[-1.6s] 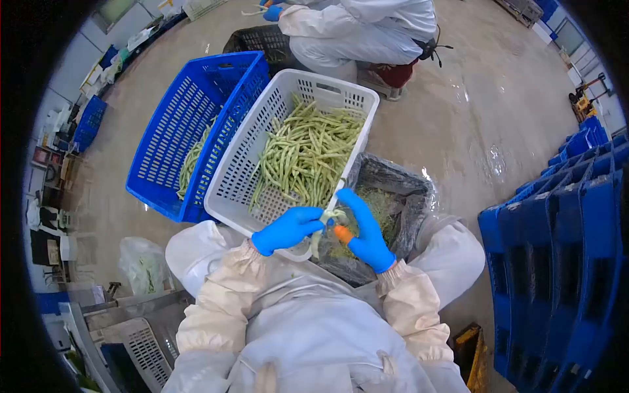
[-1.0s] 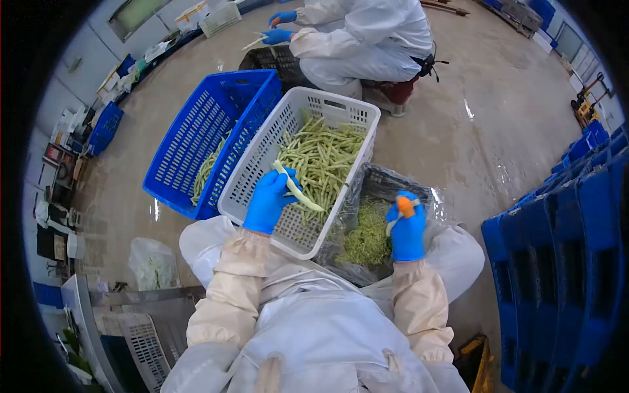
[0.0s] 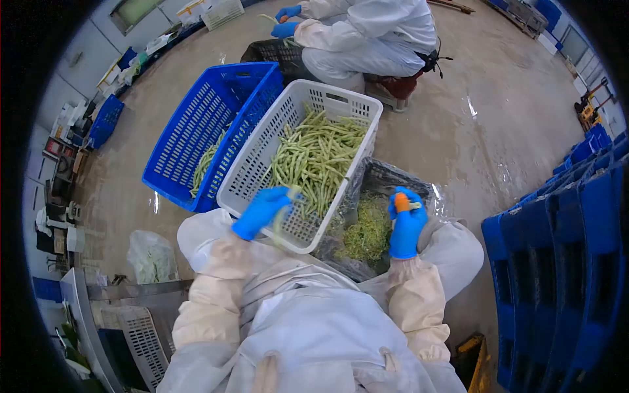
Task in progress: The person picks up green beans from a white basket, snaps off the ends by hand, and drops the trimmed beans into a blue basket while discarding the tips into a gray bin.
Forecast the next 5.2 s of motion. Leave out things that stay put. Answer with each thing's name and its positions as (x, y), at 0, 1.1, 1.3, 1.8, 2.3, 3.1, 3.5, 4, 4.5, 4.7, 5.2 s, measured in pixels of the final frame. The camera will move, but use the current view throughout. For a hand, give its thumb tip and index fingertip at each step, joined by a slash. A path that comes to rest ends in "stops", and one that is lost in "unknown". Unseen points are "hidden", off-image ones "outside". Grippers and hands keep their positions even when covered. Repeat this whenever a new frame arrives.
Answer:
green bean: (282, 214) (354, 227) (352, 222) (352, 207) (333, 196) (334, 190) (340, 194) (344, 196) (342, 199) (341, 200) hidden
left hand: (288, 197)/(295, 195) (357, 225)/(364, 225) (353, 224)/(359, 221) (349, 212)/(354, 205) (331, 193)/(338, 191) (332, 190)/(338, 184) (337, 191)/(345, 185) (340, 197)/(346, 189) (338, 203)/(340, 195) (336, 201)/(338, 191) (197, 149)/(192, 140)
right hand: (394, 197)/(393, 191) (367, 207)/(361, 203) (371, 204)/(370, 198) (371, 199)/(368, 200) (365, 209)/(362, 205) (353, 217)/(349, 208) (352, 218)/(346, 215) (351, 217)/(346, 217) (346, 218)/(344, 219) (339, 223)/(341, 221) (382, 221)/(385, 220)

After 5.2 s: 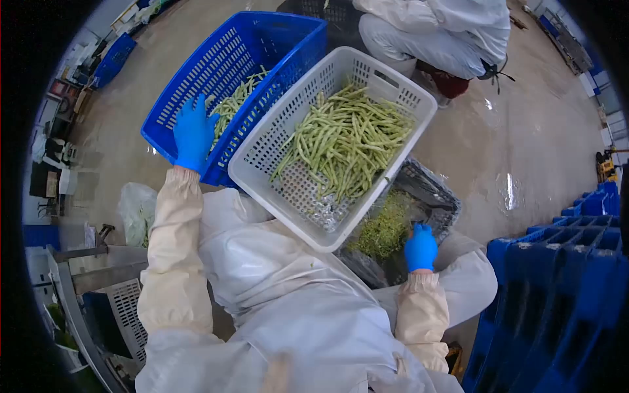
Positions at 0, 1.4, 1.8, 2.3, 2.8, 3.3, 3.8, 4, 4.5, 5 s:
green bean: hidden (378, 214) (367, 223) (368, 242) (338, 186) (349, 196) (363, 198) (366, 195) (379, 193) (355, 220)
left hand: (216, 111)/(211, 99) (360, 235)/(359, 229) (370, 220)/(375, 212) (378, 219)/(385, 220) (340, 164)/(346, 166) (349, 169)/(355, 170) (372, 198)/(371, 189) (367, 191)/(367, 182) (383, 194)/(385, 192) (364, 217)/(364, 219)
right hand: (413, 233)/(416, 233) (421, 223)/(420, 212) (411, 238)/(408, 225) (402, 243)/(395, 239) (381, 252)/(390, 237) (378, 245)/(383, 238) (370, 233)/(375, 232) (375, 232)/(379, 230) (364, 240)/(366, 235) (427, 221)/(425, 217)

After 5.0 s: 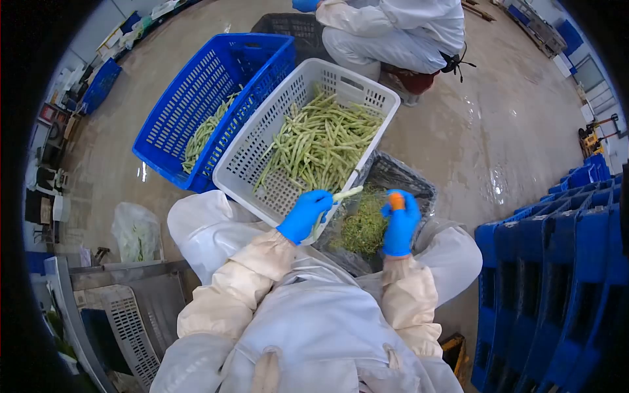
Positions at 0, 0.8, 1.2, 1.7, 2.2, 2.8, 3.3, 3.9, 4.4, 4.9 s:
green bean: (326, 206) (189, 114) hidden hidden hidden hidden hidden hidden hidden hidden
green bean: hidden hidden hidden hidden (327, 174) (329, 176) (315, 216) (330, 210) (200, 121) hidden
left hand: (333, 202)/(335, 205) (198, 123)/(203, 118) (310, 159)/(310, 157) (306, 180)/(304, 183) (333, 181)/(335, 184) (334, 176)/(334, 179) (323, 217)/(333, 209) (334, 211)/(339, 206) (211, 122)/(212, 112) (320, 156)/(319, 152)
right hand: (393, 198)/(391, 195) (385, 205)/(389, 203) (377, 201)/(380, 194) (367, 199)/(369, 192) (350, 214)/(352, 201) (347, 225)/(347, 216) (414, 210)/(419, 202) (366, 214)/(361, 209) (385, 210)/(384, 208) (376, 206)/(378, 197)

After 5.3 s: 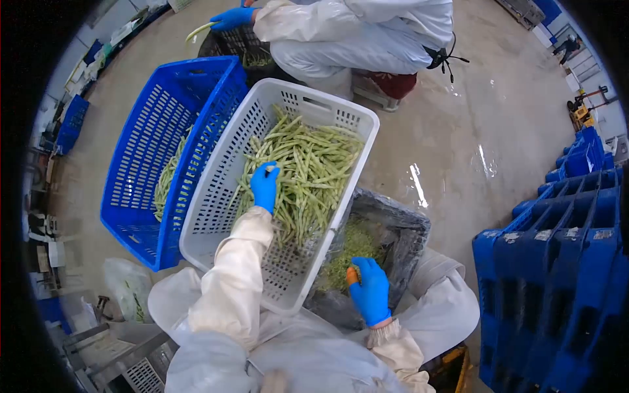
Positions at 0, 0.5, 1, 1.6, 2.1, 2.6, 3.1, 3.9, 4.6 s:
green bean: (269, 170) (286, 286) (301, 317) (308, 311) (329, 306) (335, 305) (330, 302) (324, 298) (279, 277)
left hand: (278, 169)/(275, 164) (268, 239)/(289, 225) (330, 316)/(333, 303) (306, 314)/(308, 300) (323, 312)/(332, 300) (330, 311)/(335, 295) (329, 309)/(332, 295) (326, 298)/(328, 291) (259, 251)/(267, 246)
right hand: (351, 272)/(356, 262) (350, 285)/(351, 275) (349, 313)/(345, 301) (363, 307)/(361, 295) (350, 307)/(340, 301) (353, 304)/(345, 297) (349, 302)/(349, 285) (336, 307)/(338, 298) (401, 286)/(410, 281)

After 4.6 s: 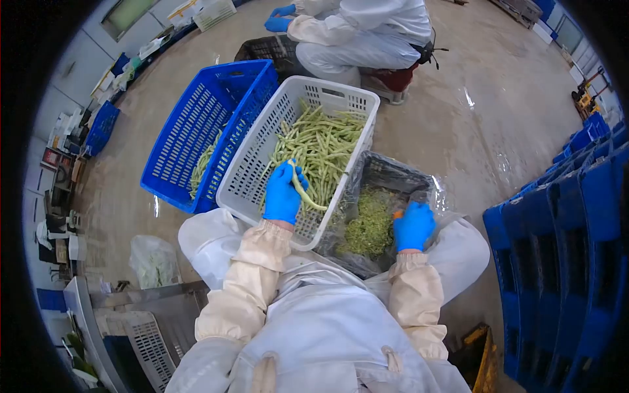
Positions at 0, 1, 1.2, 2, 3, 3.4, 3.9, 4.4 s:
green bean: (300, 190) (336, 193) (325, 188) (318, 191) (317, 189) (324, 191) (325, 191) (326, 200)
left hand: (287, 164)/(293, 162) (308, 181)/(315, 177) (319, 178)/(323, 174) (319, 183)/(319, 180) (311, 184)/(315, 178) (317, 186)/(318, 181) (320, 187)/(321, 182) (326, 199)/(331, 188)
right hand: (405, 215)/(412, 209) (357, 211)/(356, 209) (343, 217)/(344, 211) (383, 211)/(384, 208) (346, 219)/(347, 209) (340, 218)/(340, 209) (340, 218)/(340, 212) (327, 236)/(323, 227)

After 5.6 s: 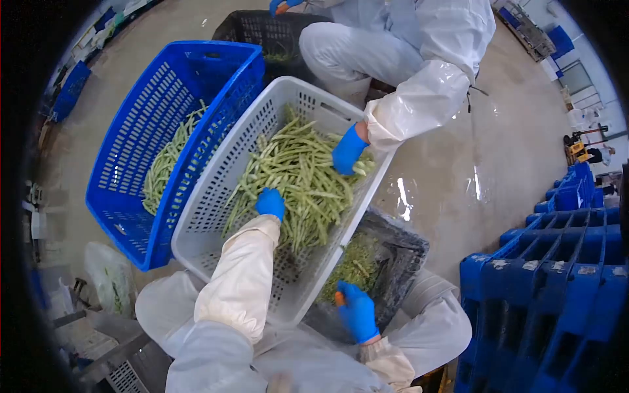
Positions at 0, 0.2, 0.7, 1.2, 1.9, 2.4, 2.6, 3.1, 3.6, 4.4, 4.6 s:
green bean: hidden hidden (336, 292) (357, 320) (311, 302) (335, 315) (325, 318) (296, 286) (330, 324) (128, 187) hidden
left hand: (279, 198)/(275, 197) (280, 199)/(278, 194) (327, 297)/(343, 289) (346, 319)/(360, 312) (276, 301)/(288, 279) (306, 316)/(302, 286) (317, 323)/(326, 315) (291, 294)/(303, 288) (330, 323)/(331, 313) (135, 197)/(119, 182) (253, 216)/(250, 208)
right hand: (339, 295)/(341, 286) (341, 294)/(343, 286) (350, 309)/(351, 298) (373, 331)/(365, 326) (379, 319)/(384, 308) (366, 324)/(362, 314) (357, 324)/(354, 316) (417, 302)/(415, 294) (368, 333)/(368, 317) (357, 311)/(363, 309) (351, 304)/(352, 303)

